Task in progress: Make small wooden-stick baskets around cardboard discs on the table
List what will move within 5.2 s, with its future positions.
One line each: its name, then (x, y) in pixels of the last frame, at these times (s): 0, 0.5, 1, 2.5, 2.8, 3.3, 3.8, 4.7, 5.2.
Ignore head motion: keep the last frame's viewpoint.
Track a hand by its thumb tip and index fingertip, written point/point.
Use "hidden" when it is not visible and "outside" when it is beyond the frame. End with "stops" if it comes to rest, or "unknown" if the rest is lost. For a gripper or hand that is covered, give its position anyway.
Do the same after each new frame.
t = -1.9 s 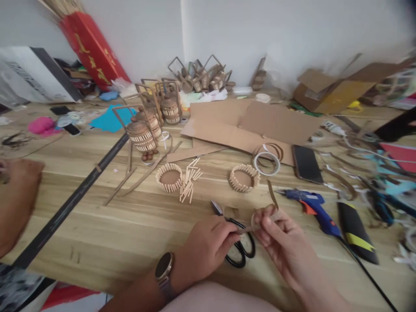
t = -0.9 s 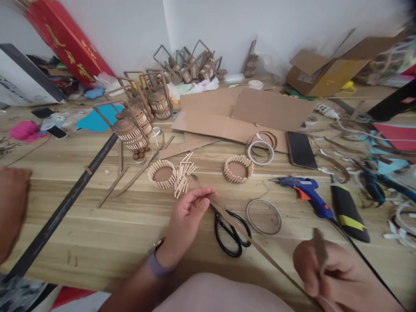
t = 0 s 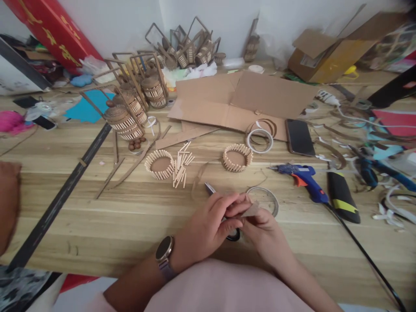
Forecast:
long brown paper strip: (203, 192) (204, 181) (201, 180) (222, 247) (224, 239) (222, 240) (221, 238) stops
black-handled scissors: (222, 209) (222, 209) (228, 212) (250, 236) (252, 238) (247, 243) (244, 231) (238, 229) (240, 230)
left hand: (243, 225)/(242, 197) (236, 220)/(238, 212) (225, 208)/(226, 213) (226, 205)/(230, 223) (218, 196)/(222, 190) (219, 205)/(228, 207) (217, 194)/(206, 180) (215, 193)/(203, 186) (215, 194)/(202, 188)
right hand: (232, 215)/(230, 219) (254, 215)/(250, 220) (235, 218)/(239, 219) (231, 243)/(235, 234) (240, 249)/(238, 239) (244, 251)/(239, 250) (228, 237)/(231, 219) (218, 236)/(226, 223) (225, 239)/(227, 226)

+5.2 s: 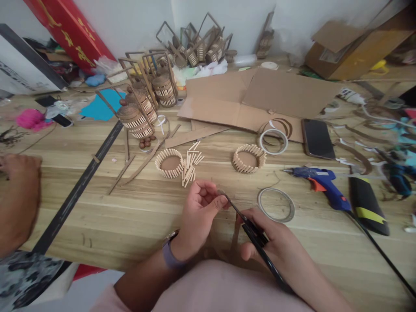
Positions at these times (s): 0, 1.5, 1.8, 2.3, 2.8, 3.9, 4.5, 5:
long brown paper strip: (235, 241) (235, 244) (235, 246) (235, 247) (232, 249) (183, 202) stops
black-handled scissors: (255, 235) (257, 237) (258, 238) (259, 238) (314, 214) (329, 217) stops
short brown paper piece: hidden hidden hidden hidden (250, 231) (246, 222) (238, 209) (239, 223)
left hand: (227, 196)/(213, 189) (233, 198)/(226, 202) (239, 202)/(230, 207) (239, 201)/(229, 208) (249, 220)/(244, 225) (248, 216)/(241, 222) (238, 213)/(233, 217) (242, 212)/(242, 213)
right hand: (236, 243)/(238, 229) (236, 242)/(246, 237) (238, 245)/(246, 233) (233, 239)/(247, 237) (302, 211)/(303, 201) unknown

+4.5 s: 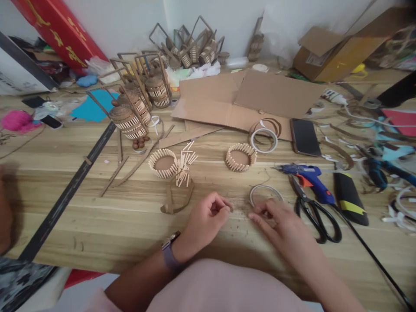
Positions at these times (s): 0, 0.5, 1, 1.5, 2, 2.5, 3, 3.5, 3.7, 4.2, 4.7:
thin roll of double-sided tape: (266, 201) (266, 202) (248, 201) (279, 229) (263, 224) (263, 224) (264, 223) (262, 223) (263, 223) (264, 223) (267, 225)
short brown paper piece: (229, 206) (231, 219) (231, 216) (231, 207) (237, 215) (237, 215) (237, 216) (237, 217) (237, 217) (237, 215) (238, 219)
left hand: (230, 210)/(225, 213) (234, 209)/(234, 210) (234, 212)/(237, 215) (234, 203)/(235, 197) (233, 213)/(244, 207) (232, 214)/(246, 207) (235, 215)/(248, 209) (235, 219)/(248, 207) (244, 228)/(248, 206) (238, 217)/(243, 209) (239, 221)/(245, 214)
right hand: (251, 211)/(258, 218) (257, 211)/(263, 216) (249, 216)/(247, 217) (270, 215)/(269, 221) (248, 215)/(249, 223) (250, 217)/(250, 225) (250, 216)/(250, 224) (249, 216)/(250, 224) (248, 216)/(250, 224) (254, 216)/(246, 221) (256, 218)/(249, 216)

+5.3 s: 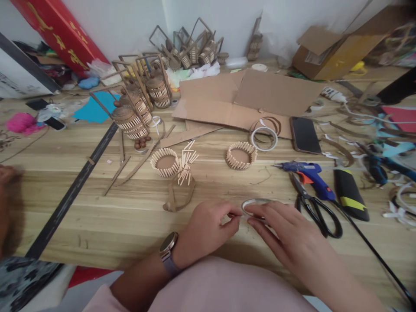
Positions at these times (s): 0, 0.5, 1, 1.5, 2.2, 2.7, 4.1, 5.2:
thin roll of double-sided tape: (259, 210) (255, 199) (249, 205) stops
short brown paper piece: (239, 217) (238, 217) (231, 203) (239, 212) (245, 209) (240, 207) (234, 208) (234, 210)
left hand: (237, 218)/(243, 218) (228, 209)/(231, 212) (236, 199)/(228, 197) (238, 212)/(240, 204) (227, 197)/(230, 196) (232, 205)/(232, 215) (233, 211)/(232, 213) (229, 214)/(231, 219)
right hand: (254, 218)/(244, 214) (253, 220)/(247, 223) (245, 213)/(242, 216) (244, 210)/(245, 218) (252, 206)/(255, 221) (244, 204)/(243, 207) (238, 208)/(237, 209) (240, 206)/(235, 209)

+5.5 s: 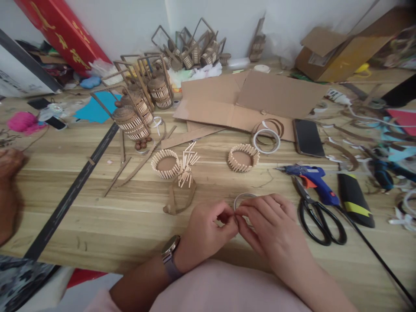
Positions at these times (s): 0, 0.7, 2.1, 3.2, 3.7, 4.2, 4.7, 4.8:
round wooden-stick basket: (243, 159) (243, 159) (243, 159) (237, 161) (222, 187) (218, 182) stops
short brown paper piece: (235, 216) (237, 218) (235, 213) (222, 198) (237, 164) (236, 205) (231, 204) (230, 204)
left hand: (230, 218)/(232, 226) (231, 220)/(234, 225) (232, 215)/(228, 217) (225, 195)/(219, 191) (222, 196)/(213, 173) (223, 201)/(199, 169) (223, 206)/(197, 170) (224, 206)/(196, 169)
right hand: (241, 211)/(237, 216) (242, 214)/(238, 220) (320, 261)/(317, 259) (244, 168)/(242, 150) (240, 189)/(238, 164) (233, 203)/(235, 212) (228, 203)/(232, 213) (228, 204)/(232, 213)

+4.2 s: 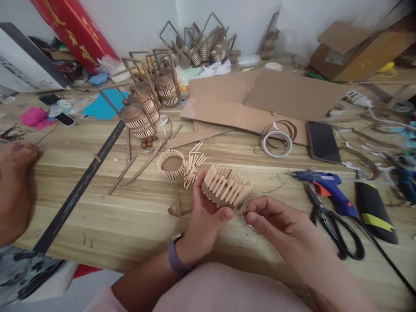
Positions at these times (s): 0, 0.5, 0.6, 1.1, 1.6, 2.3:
short brown paper piece: (245, 212) (239, 211) (239, 211) (236, 211) (234, 213) (232, 217)
left hand: (233, 209)/(207, 171) (233, 214)/(204, 172) (234, 214)/(203, 172) (236, 216)/(202, 173) (241, 217)/(199, 173) (236, 212)/(201, 169)
right hand: (243, 211)/(244, 219) (237, 210)/(240, 220) (237, 210)/(240, 220) (237, 210)/(239, 220) (235, 211)/(244, 224) (238, 219)/(231, 219)

